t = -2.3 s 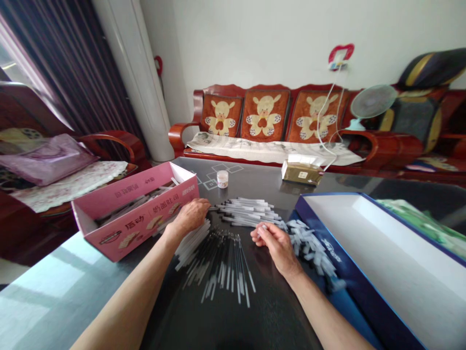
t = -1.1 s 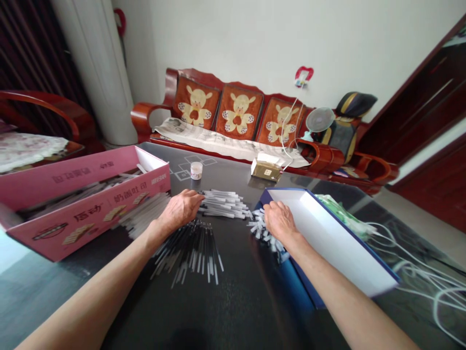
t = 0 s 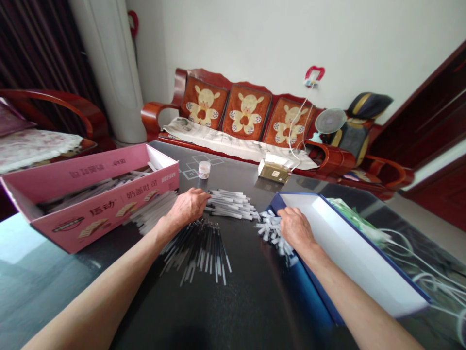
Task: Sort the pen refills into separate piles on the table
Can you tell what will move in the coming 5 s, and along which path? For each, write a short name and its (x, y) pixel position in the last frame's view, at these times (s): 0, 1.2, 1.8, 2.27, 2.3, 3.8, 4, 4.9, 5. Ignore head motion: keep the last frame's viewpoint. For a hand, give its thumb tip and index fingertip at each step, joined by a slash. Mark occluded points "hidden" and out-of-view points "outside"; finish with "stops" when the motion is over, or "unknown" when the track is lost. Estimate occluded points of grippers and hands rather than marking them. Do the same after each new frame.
translucent white pen barrel: hidden (215, 202) (219, 210) stops
left hand: (208, 199)/(210, 200) (219, 194)/(216, 201) (227, 214)/(226, 210) (228, 214)/(223, 213) stops
right hand: (284, 219)/(280, 220) (226, 223)/(225, 221) (237, 214)/(233, 212) (234, 212)/(232, 210) (234, 213)/(232, 209) (234, 213)/(232, 210) (234, 213)/(231, 211) (235, 211)/(231, 211) (241, 211)/(237, 207)

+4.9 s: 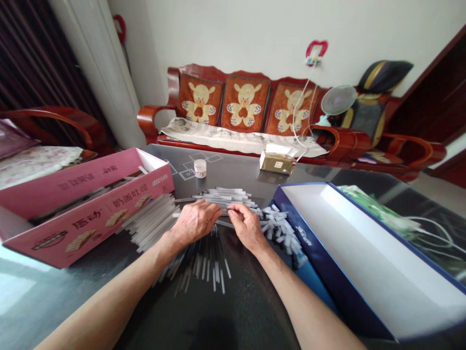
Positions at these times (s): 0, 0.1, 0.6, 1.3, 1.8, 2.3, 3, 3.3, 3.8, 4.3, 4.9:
translucent white pen barrel: (213, 210) (211, 210) (205, 211) (208, 206) (202, 207) (190, 201) (203, 194) (224, 216) (223, 205) (221, 210) (192, 201)
left hand: (222, 214)/(217, 214) (221, 213)/(216, 213) (221, 213)/(217, 213) (220, 213)/(229, 209) (219, 211)/(221, 205) (214, 208)/(212, 204) (217, 209)/(226, 205) (228, 225)/(243, 225) (221, 209)/(221, 204) (227, 214)/(222, 217) (202, 194)/(201, 194)
right hand: (232, 211)/(228, 210) (238, 209)/(234, 205) (276, 210)/(272, 207) (244, 207)/(237, 205) (244, 204)/(241, 204) (241, 212)/(237, 213) (222, 223)/(223, 231) (242, 200)/(235, 204) (242, 200)/(243, 200) (233, 206)/(230, 206) (244, 204)/(242, 200)

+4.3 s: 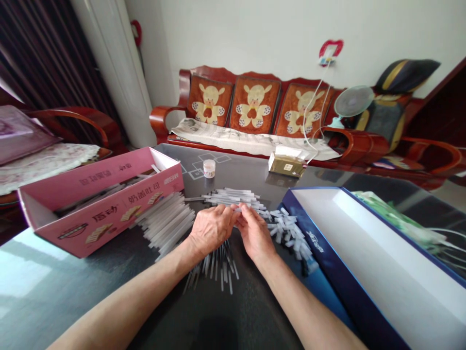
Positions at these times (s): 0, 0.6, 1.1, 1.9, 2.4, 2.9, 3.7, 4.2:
translucent white pen barrel: (230, 211) (201, 200) hidden hidden hidden hidden hidden hidden
translucent white pen barrel: (241, 227) (241, 227) (241, 227) (241, 227) (241, 227) (234, 222) (235, 207) (214, 200)
left hand: (236, 214)/(230, 218) (211, 194)/(210, 194) (175, 193)/(173, 196) (212, 200)/(212, 201) (219, 205)/(216, 208) (220, 202)/(219, 203) (223, 186)/(226, 189) (236, 203)/(233, 201)
right hand: (242, 207)/(239, 207) (253, 205)/(251, 202) (235, 221)/(232, 217) (280, 210)/(277, 211) (246, 233)/(242, 225) (250, 230)/(246, 229) (246, 228)/(241, 222) (247, 221)/(243, 215)

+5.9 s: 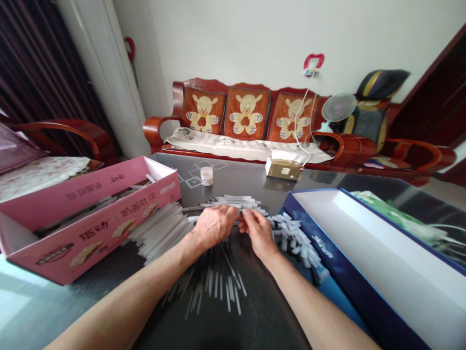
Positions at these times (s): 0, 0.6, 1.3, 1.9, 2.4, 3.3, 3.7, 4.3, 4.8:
translucent white pen barrel: (217, 215) (218, 215) (213, 212) (220, 215) (212, 209) (231, 207) (232, 191) (239, 203) (238, 214)
left hand: (236, 216)/(231, 218) (236, 215)/(230, 217) (235, 210)/(234, 206) (241, 217)/(239, 216) (237, 214)/(233, 215) (236, 212)/(245, 194) (233, 196)/(232, 202) (240, 208)/(239, 205) (242, 215)/(238, 219)
right hand: (244, 210)/(241, 214) (243, 211)/(242, 208) (260, 215)/(255, 212) (248, 214)/(243, 215) (253, 214)/(248, 206) (243, 211)/(239, 208) (252, 202)/(253, 204) (251, 201)/(248, 203) (246, 206)/(244, 209)

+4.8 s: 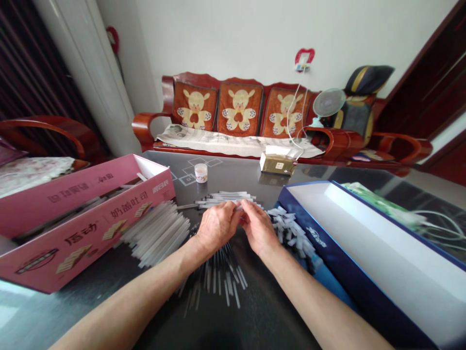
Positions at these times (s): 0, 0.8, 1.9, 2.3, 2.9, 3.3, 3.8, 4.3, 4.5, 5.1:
translucent white pen barrel: (234, 209) (231, 225) (228, 209) hidden hidden hidden hidden hidden hidden hidden
translucent white pen barrel: hidden hidden hidden hidden hidden hidden (225, 218) (203, 231) (205, 230) (207, 232)
left hand: (239, 210)/(235, 214) (251, 208)/(244, 219) (243, 213)/(247, 215) (200, 193)/(202, 195) (185, 197)/(177, 199) (204, 204)/(201, 208) (218, 216)/(213, 217) (208, 207)/(207, 208) (196, 214)/(203, 215) (204, 212)/(201, 213)
right hand: (243, 201)/(240, 204) (251, 194)/(243, 199) (258, 194)/(256, 193) (235, 216)/(231, 215) (241, 211)/(239, 203) (278, 209)/(274, 208) (240, 221)/(237, 218) stops

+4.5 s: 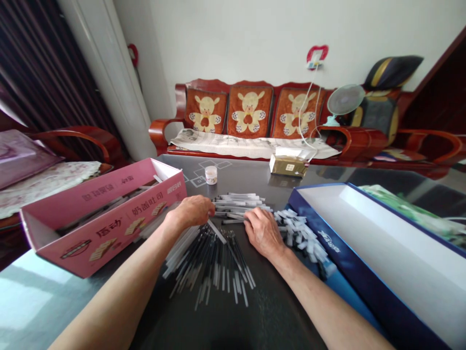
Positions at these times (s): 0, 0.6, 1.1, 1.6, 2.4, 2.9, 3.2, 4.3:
translucent white pen barrel: (215, 229) (217, 232) hidden hidden (235, 207) (230, 208) stops
left hand: (206, 214)/(212, 215) (213, 213)/(211, 213) (198, 200)/(201, 200) (184, 205)/(188, 202) (244, 205)/(242, 216) (244, 205)/(245, 199) (247, 212)/(245, 207) (245, 209)/(240, 212)
right hand: (247, 220)/(244, 219) (247, 221)/(244, 219) (247, 220)/(244, 219) (246, 220)/(244, 219) (248, 215)/(246, 211) (259, 208)/(253, 203) (253, 209)/(251, 208) (253, 207)/(249, 211)

